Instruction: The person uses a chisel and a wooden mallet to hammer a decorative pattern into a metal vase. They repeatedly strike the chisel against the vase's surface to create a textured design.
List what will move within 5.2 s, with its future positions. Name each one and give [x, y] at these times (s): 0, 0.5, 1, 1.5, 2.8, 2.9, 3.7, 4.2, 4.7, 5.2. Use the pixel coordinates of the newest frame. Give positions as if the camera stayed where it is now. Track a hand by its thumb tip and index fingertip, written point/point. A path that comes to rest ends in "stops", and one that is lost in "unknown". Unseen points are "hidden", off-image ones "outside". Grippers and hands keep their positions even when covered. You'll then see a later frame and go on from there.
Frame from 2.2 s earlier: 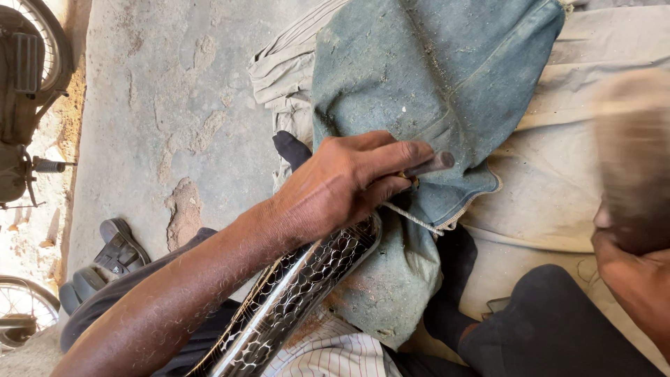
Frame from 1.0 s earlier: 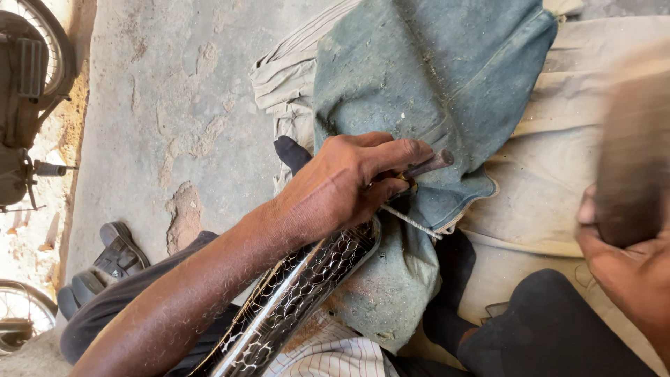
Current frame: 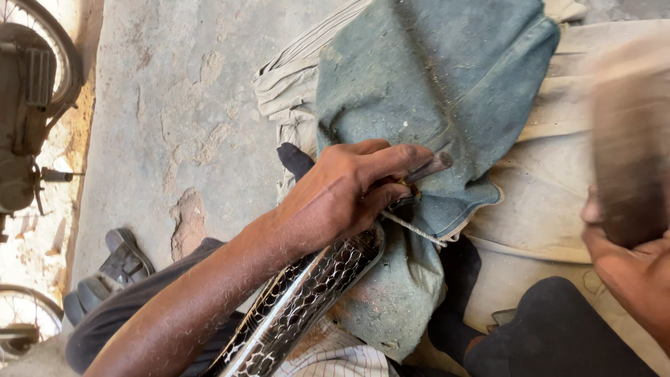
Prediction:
metal chisel: [426, 169] [424, 170] [421, 167] [419, 168] stops
wooden mallet stick: [630, 147] [548, 168] [630, 130] [528, 168] [626, 199] [537, 151] [545, 153] [568, 159] [626, 142] [540, 168]
left hand: [409, 190]/[432, 152] [408, 192]/[428, 154] [403, 193]/[423, 151] [400, 191]/[423, 151] [397, 192]/[419, 150] [400, 193]/[421, 154] [403, 192]/[419, 159] [398, 194]/[414, 158] [401, 195]/[421, 159] [402, 199]/[420, 161]
right hand: [594, 229]/[598, 195] [571, 218]/[584, 193] [571, 211]/[573, 179] [567, 215]/[568, 177] [576, 218]/[596, 185] [576, 229]/[580, 192] [586, 225]/[586, 190] [576, 209]/[577, 185] [581, 220]/[588, 199] [579, 231]/[580, 202]

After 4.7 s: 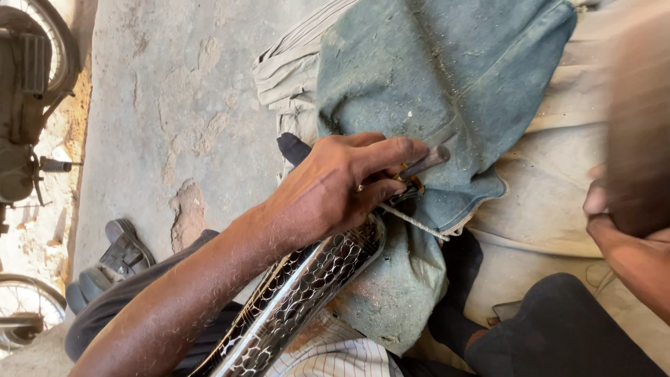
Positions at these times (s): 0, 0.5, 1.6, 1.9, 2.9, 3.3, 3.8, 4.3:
metal chisel: [422, 164] [425, 160] [426, 162] [427, 161] [432, 173] [425, 156] [400, 144] [415, 162]
wooden mallet stick: [641, 131] [550, 158] [639, 129] [564, 154] [628, 211] [579, 142] [616, 239] [649, 120]
left hand: [408, 184]/[430, 147] [409, 188]/[429, 149] [404, 191]/[426, 151] [406, 186]/[430, 152] [408, 194]/[451, 164] [407, 168]/[431, 152] [387, 179]/[389, 150] [403, 183]/[422, 165]
right hand: [590, 212]/[598, 191] [589, 223]/[591, 193] [579, 206]/[584, 184] [588, 207]/[593, 187] [574, 208]/[592, 185] [572, 218]/[585, 198] [590, 211]/[614, 201] [598, 191]/[612, 192]

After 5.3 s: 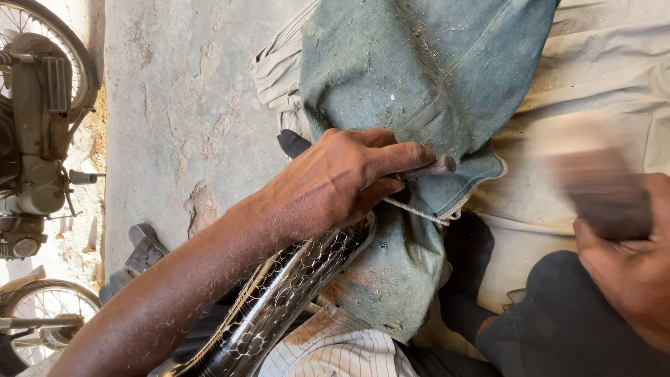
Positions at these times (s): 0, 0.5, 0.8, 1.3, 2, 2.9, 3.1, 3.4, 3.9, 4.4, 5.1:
metal chisel: [428, 169] [430, 168] [430, 173] [430, 171] [430, 175] [432, 180] [431, 187] [330, 150] [284, 175] [274, 192] [252, 206]
wooden mallet stick: [591, 178] [544, 173] [647, 197] [650, 195] [613, 181] [647, 202] [647, 219] [637, 207] [517, 242] [517, 242] hidden
left hand: [404, 185]/[436, 158] [402, 186]/[441, 160] [399, 187]/[443, 161] [401, 185]/[442, 160] [407, 186]/[448, 166] [406, 191]/[447, 170] [409, 192]/[455, 178] [338, 174]/[340, 154] [296, 202]/[284, 189] [289, 218]/[278, 206] [275, 226]/[266, 214]
right hand: [571, 221]/[594, 205] [582, 220]/[597, 198] [586, 216]/[603, 212] [583, 216]/[599, 213] [576, 227]/[597, 203] [586, 210]/[600, 213] [577, 210]/[595, 208] [574, 213]/[588, 221] outside outside [384, 254]/[322, 219]

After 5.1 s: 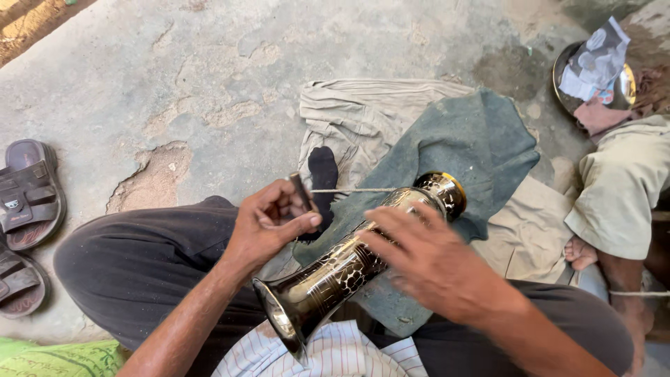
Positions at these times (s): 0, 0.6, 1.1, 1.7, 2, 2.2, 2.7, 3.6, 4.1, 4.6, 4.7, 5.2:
metal chisel: [303, 195] [277, 184] [329, 209] [396, 241] [389, 279] [362, 270] [368, 231] [379, 169] [404, 209] [441, 233] [446, 232] [447, 228]
black and gold patterned metal vase: [351, 264] [354, 244] outside outside [482, 151] [452, 172] [464, 184] stops
thin white rope loop: [387, 190] [387, 190] [394, 167] [410, 221] [420, 254] [399, 255] [403, 256] [439, 191] stops
left hand: [316, 220]/[309, 207] [294, 195]/[292, 184] [395, 207]/[411, 169] [415, 229]/[424, 214] [416, 266]/[409, 254] [395, 266]/[382, 254] [388, 257]/[376, 248] [381, 183]/[388, 176] [408, 238]/[409, 221] [430, 251]/[448, 222] [435, 251]/[455, 222] [437, 248]/[457, 222]
right hand: [398, 273]/[378, 229] [325, 245]/[296, 220] [619, 167]/outside [581, 128]/outside [453, 133]/[485, 118] [426, 153]/[457, 151] [437, 190]/[450, 168] [597, 246]/[590, 236] [596, 197]/[587, 183] [576, 214]/[573, 211] [575, 212]/[573, 211] [558, 324]/[567, 311]

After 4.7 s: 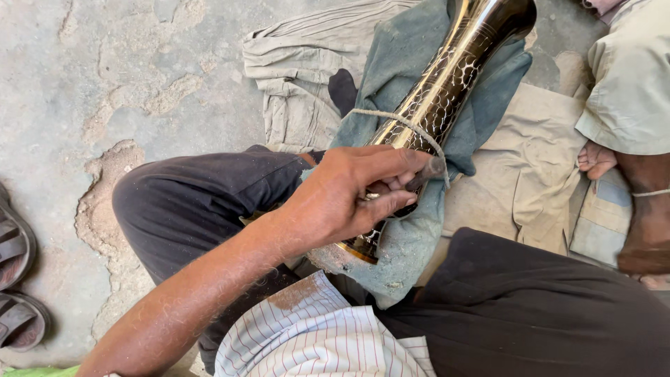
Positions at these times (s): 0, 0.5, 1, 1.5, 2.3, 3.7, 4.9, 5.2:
metal chisel: [423, 176] [422, 172] [439, 183] [433, 189] [412, 159] [401, 152] [411, 166] [392, 143]
wooden mallet stick: hidden [563, 191] [643, 193] [556, 215] [639, 143] hidden [646, 105] [644, 93]
left hand: [414, 202]/[432, 161] [413, 198]/[433, 161] [412, 203]/[438, 166] [416, 203]/[446, 168] [406, 185]/[416, 146] [396, 183]/[407, 133] [400, 189]/[417, 145] [391, 175]/[398, 129]
right hand: [591, 110]/[588, 109] [578, 245]/[587, 230] [595, 240]/[597, 220] [598, 246]/[604, 231] [602, 238]/[600, 214] [606, 236]/[606, 212] [588, 200]/[588, 174] [579, 159]/[581, 133]

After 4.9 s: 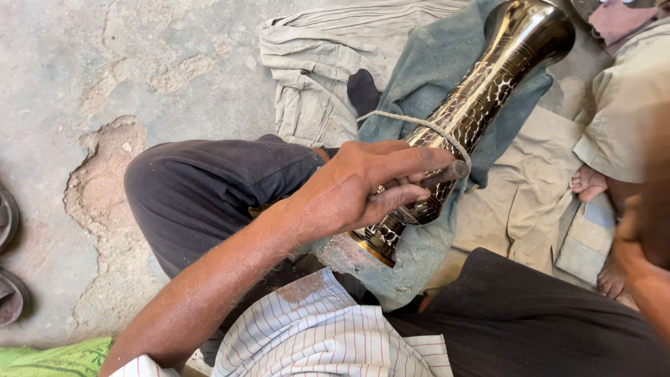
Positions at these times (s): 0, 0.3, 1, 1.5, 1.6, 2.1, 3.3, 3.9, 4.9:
metal chisel: [441, 176] [421, 150] [429, 160] [426, 168] [428, 167] [391, 106] [463, 218] [471, 226] [391, 188]
wooden mallet stick: [644, 136] [643, 125] [642, 99] [561, 180] [554, 183] [500, 209] [584, 271] [547, 285] hidden
black and gold patterned metal vase: [462, 120] [462, 120] [462, 120] [462, 120] [462, 120] [456, 127] [457, 136] stops
left hand: [426, 198]/[450, 156] [416, 182]/[429, 137] [418, 191]/[437, 142] [415, 192]/[436, 143] [414, 193]/[437, 147] [411, 131]/[407, 93] [437, 229]/[468, 207] [448, 231]/[478, 215] [234, 182]/[239, 154]
right hand: [580, 220]/[583, 196] [577, 180]/[581, 156] [571, 173]/[576, 147] [569, 177]/[574, 152] [567, 179]/[572, 152] [450, 256]/[456, 227] [554, 308]/[543, 299] [518, 334]/[534, 313] [581, 132]/[587, 107]

